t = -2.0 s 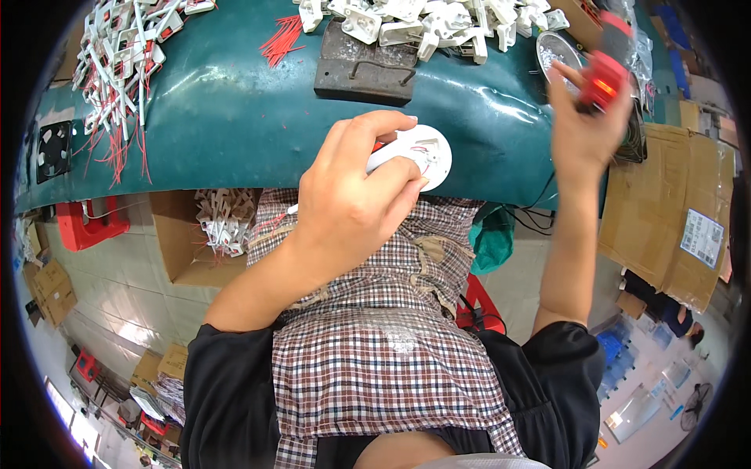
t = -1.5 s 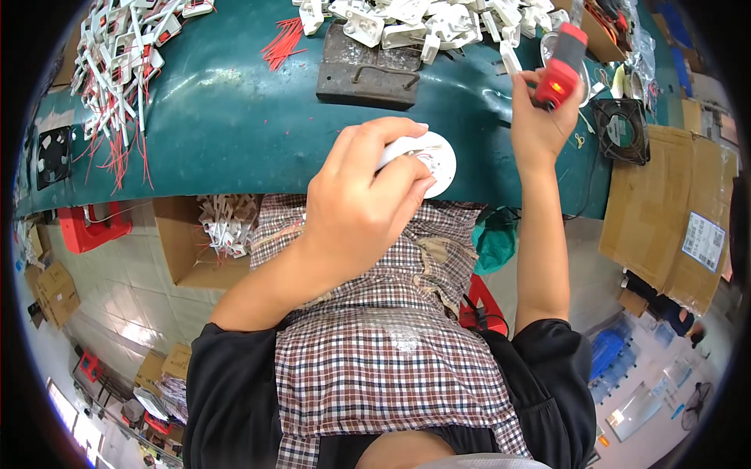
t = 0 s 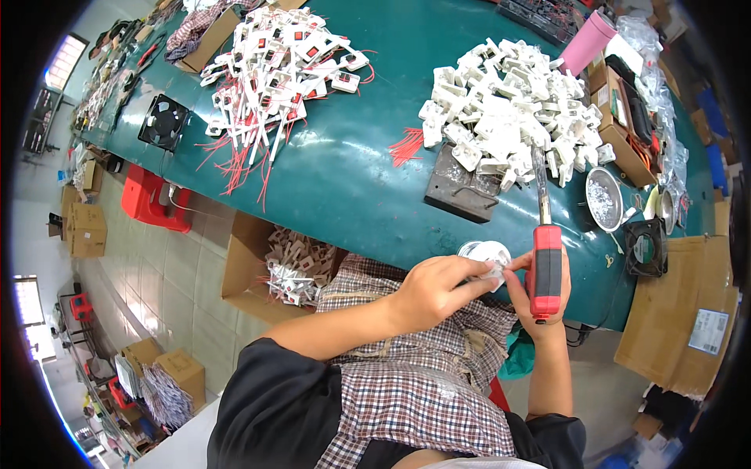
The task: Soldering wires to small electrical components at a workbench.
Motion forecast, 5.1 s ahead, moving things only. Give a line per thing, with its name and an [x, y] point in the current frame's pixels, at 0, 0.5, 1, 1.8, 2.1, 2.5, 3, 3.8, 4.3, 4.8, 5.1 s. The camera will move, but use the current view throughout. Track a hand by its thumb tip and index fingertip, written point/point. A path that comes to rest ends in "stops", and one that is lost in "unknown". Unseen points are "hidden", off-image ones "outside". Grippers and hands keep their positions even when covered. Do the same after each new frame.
red soldering gun: [546, 267] [551, 272] [580, 302] [599, 247] [593, 250] [571, 259] [573, 269] [586, 285] [572, 288] [583, 315] [568, 377]
white switch housing with cord and red wires: hidden hidden [329, 71] [514, 226] [508, 252] [496, 257] [500, 272] [504, 267] [480, 267] [467, 258] [468, 257]
left hand: [476, 295]/[495, 282] [415, 174]/[417, 159] [327, 82]/[324, 77] [447, 265]/[462, 250] [440, 285]/[463, 272] [467, 278]/[491, 238] [472, 291]/[495, 256] [493, 306]/[499, 252] [495, 296]/[488, 270] [475, 269]/[464, 252] [474, 267]/[465, 250]
right hand: [504, 276]/[525, 258] [508, 272]/[531, 260] [533, 297]/[557, 277] [532, 247]/[567, 228] [521, 257]/[556, 233] [497, 271]/[528, 240] [497, 289]/[535, 250] [512, 291]/[554, 257] [499, 298]/[537, 266] [533, 317]/[552, 290] [513, 383]/[528, 364]

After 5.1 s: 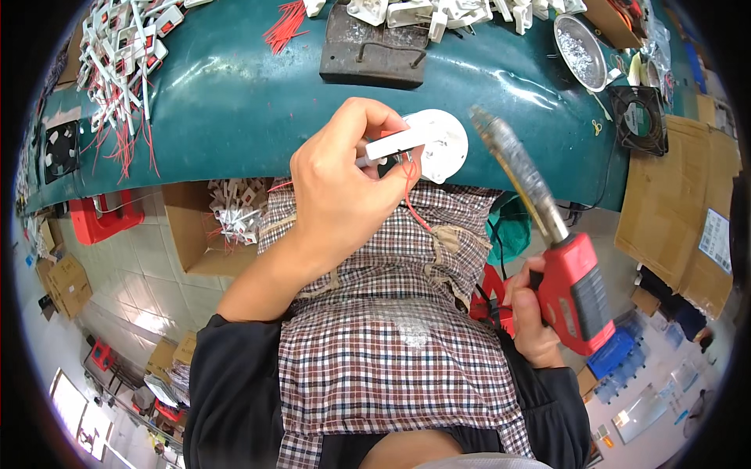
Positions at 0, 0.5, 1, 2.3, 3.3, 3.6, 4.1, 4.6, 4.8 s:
red soldering gun: [573, 288] [545, 285] [537, 289] [576, 295] [583, 284] [593, 222] [556, 184] [522, 181] [546, 189]
white switch housing with cord and red wires: [401, 141] [405, 139] [406, 139] [403, 139] [400, 144] [398, 137] [403, 118] [402, 124] [402, 129]
left hand: [414, 153]/[393, 132] [417, 148]/[394, 132] [414, 147]/[395, 130] [419, 147]/[399, 130] [417, 148]/[397, 131] [412, 162]/[401, 123] [402, 152]/[422, 152] [420, 160]/[418, 148] [427, 166]/[420, 154]
right hand: [504, 298]/[519, 270] [492, 291]/[500, 279] [501, 284]/[510, 273] [514, 290]/[525, 285] [436, 250]/[520, 199] [470, 197]/[533, 162] [454, 173]/[501, 141] [440, 182]/[491, 153] [467, 189]/[511, 160]

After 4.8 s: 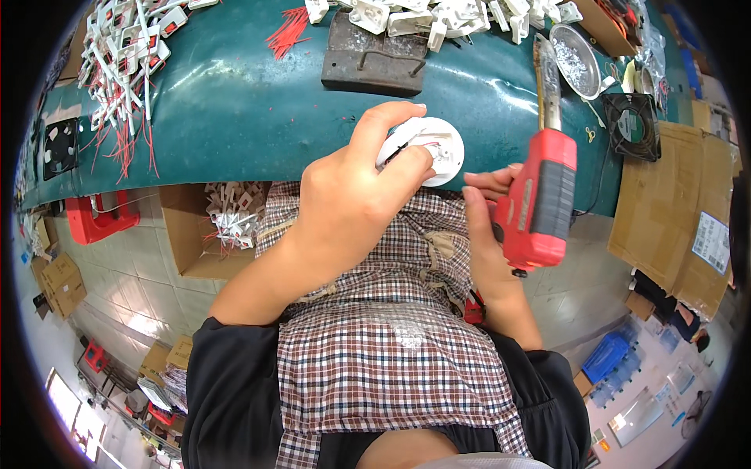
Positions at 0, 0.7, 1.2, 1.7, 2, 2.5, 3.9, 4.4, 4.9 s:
red soldering gun: [540, 195] [578, 305] [558, 294] [558, 290] [557, 291] [563, 293] [590, 82] [490, 39] [535, 56]
white plastic plug base: [435, 152] [437, 150] [437, 149] [436, 149] [433, 148] [434, 149] [439, 149] [452, 158] [212, 225]
white switch housing with cord and red wires: [401, 136] [397, 139] [399, 139] [400, 141] [398, 140] [400, 143] [405, 138] [413, 143] [184, 207]
left hand: [425, 171]/[418, 160] [424, 168]/[419, 161] [426, 168]/[419, 162] [429, 175]/[426, 160] [430, 177]/[427, 160] [430, 174]/[425, 164] [427, 172]/[422, 163] [437, 174]/[428, 169] [204, 233]/[198, 231]
right hand: [463, 195]/[506, 166] [521, 308]/[537, 284] [510, 302]/[520, 286] [512, 295]/[525, 280] [518, 294]/[528, 280] [521, 292]/[534, 279] [517, 87]/[556, 73] [472, 56]/[504, 26] [483, 67]/[529, 45]

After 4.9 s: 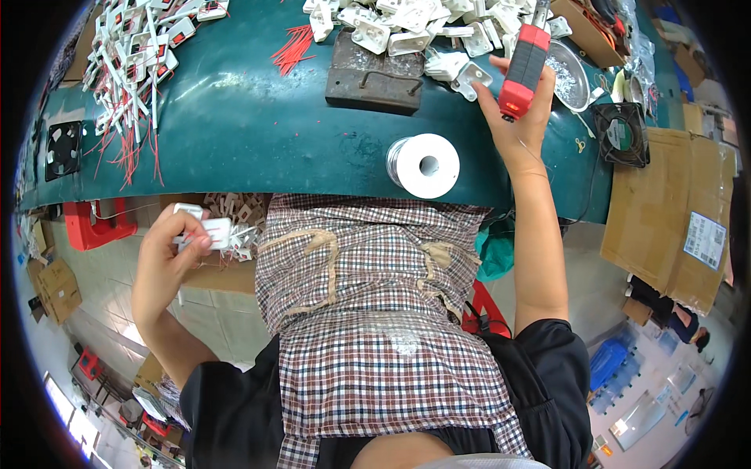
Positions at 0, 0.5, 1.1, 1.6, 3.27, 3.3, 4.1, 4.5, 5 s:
red soldering gun: [523, 70] [538, 67] [578, 131] [523, 138] [587, 197] [591, 195] [557, 156] [562, 171] [514, 171]
white plastic plug base: hidden [487, 80] [507, 93] [447, 177] [432, 173] stops
white plastic plug base: [471, 80] [477, 98] [460, 193] stops
white switch housing with cord and red wires: hidden hidden hidden hidden [223, 45] [243, 52] [451, 166] [423, 167] [398, 199]
left hand: [207, 242]/[201, 239] [216, 189]/[213, 181] [243, 60]/[225, 40] [171, 76]/[136, 65] [177, 46]/[225, 21] [204, 51]/[258, 24] [421, 198]/[461, 128] [440, 209]/[435, 154] [426, 201]/[411, 180]
right hand: [474, 83]/[517, 60] [500, 82]/[536, 68] [513, 100]/[550, 99] [461, 172]/[483, 125] [505, 203]/[551, 152] [501, 200]/[548, 147] [453, 184]/[505, 131] [461, 200]/[507, 143] [443, 208]/[462, 181]

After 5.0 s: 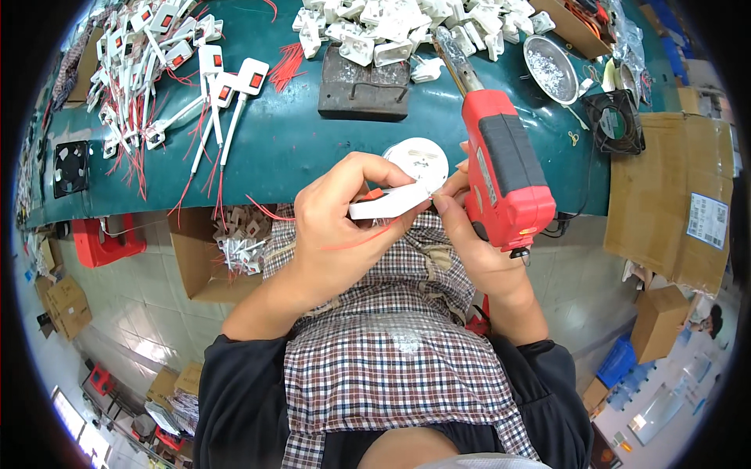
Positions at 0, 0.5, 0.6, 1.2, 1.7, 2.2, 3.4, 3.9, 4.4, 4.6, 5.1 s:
red soldering gun: [502, 168] [576, 236] [580, 256] [540, 285] [537, 283] [546, 286] [585, 225] [561, 172] [539, 170] [531, 173] [514, 179]
white switch housing with cord and red wires: [391, 203] [387, 178] [388, 176] [393, 174] [396, 174] [398, 172] [397, 162] [414, 148] [400, 136] [396, 149] [394, 153]
left hand: [418, 203]/[401, 183] [401, 177]/[388, 163] [401, 174]/[390, 162] [403, 174]/[392, 160] [404, 175]/[394, 162] [405, 175]/[396, 160] [403, 167]/[394, 151] [410, 169]/[412, 136] [395, 165]/[419, 160] [414, 181]/[415, 171] [407, 184]/[400, 177]
right hand: [436, 209]/[452, 181] [508, 255]/[532, 207] [519, 282]/[543, 229] [490, 296]/[498, 278] [487, 291]/[497, 279] [496, 289]/[507, 277] [470, 240]/[517, 184] [435, 175]/[487, 131] [454, 182]/[472, 156] [445, 187]/[461, 161] [452, 198]/[488, 168]

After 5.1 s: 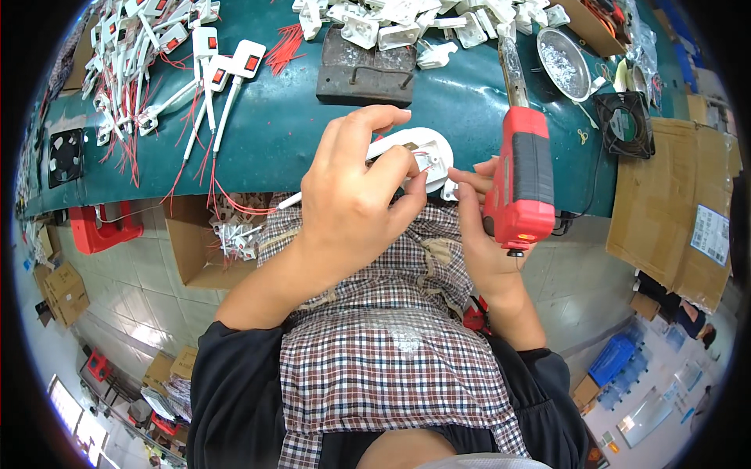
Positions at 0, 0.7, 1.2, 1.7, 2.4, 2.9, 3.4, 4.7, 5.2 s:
red soldering gun: [522, 176] [569, 297] [558, 282] [559, 287] [569, 290] [599, 245] [489, 197] [520, 142] [529, 147]
white plastic plug base: [429, 162] [426, 160] [426, 156] [427, 156] [427, 156] [430, 155] [318, 192] hidden hidden
white plastic plug base: [451, 190] [451, 190] [451, 190] [451, 190] [451, 190] [451, 190] [457, 182] [418, 172] [414, 168]
white switch housing with cord and red wires: [397, 142] [397, 148] [400, 146] [402, 146] [402, 144] [399, 135] [273, 153] hidden hidden
left hand: [410, 176]/[402, 169] [416, 178]/[414, 174] [415, 178]/[415, 172] [415, 180]/[414, 172] [418, 181]/[413, 173] [418, 173]/[409, 167] [302, 196]/[286, 193] [415, 189]/[401, 181] [424, 187]/[410, 180]
right hand: [456, 191]/[496, 163] [519, 299]/[532, 285] [518, 286]/[528, 276] [525, 293]/[535, 276] [533, 296]/[541, 279] [539, 247]/[556, 223] [463, 197]/[498, 177] [445, 163]/[490, 132] [446, 159]/[492, 129]

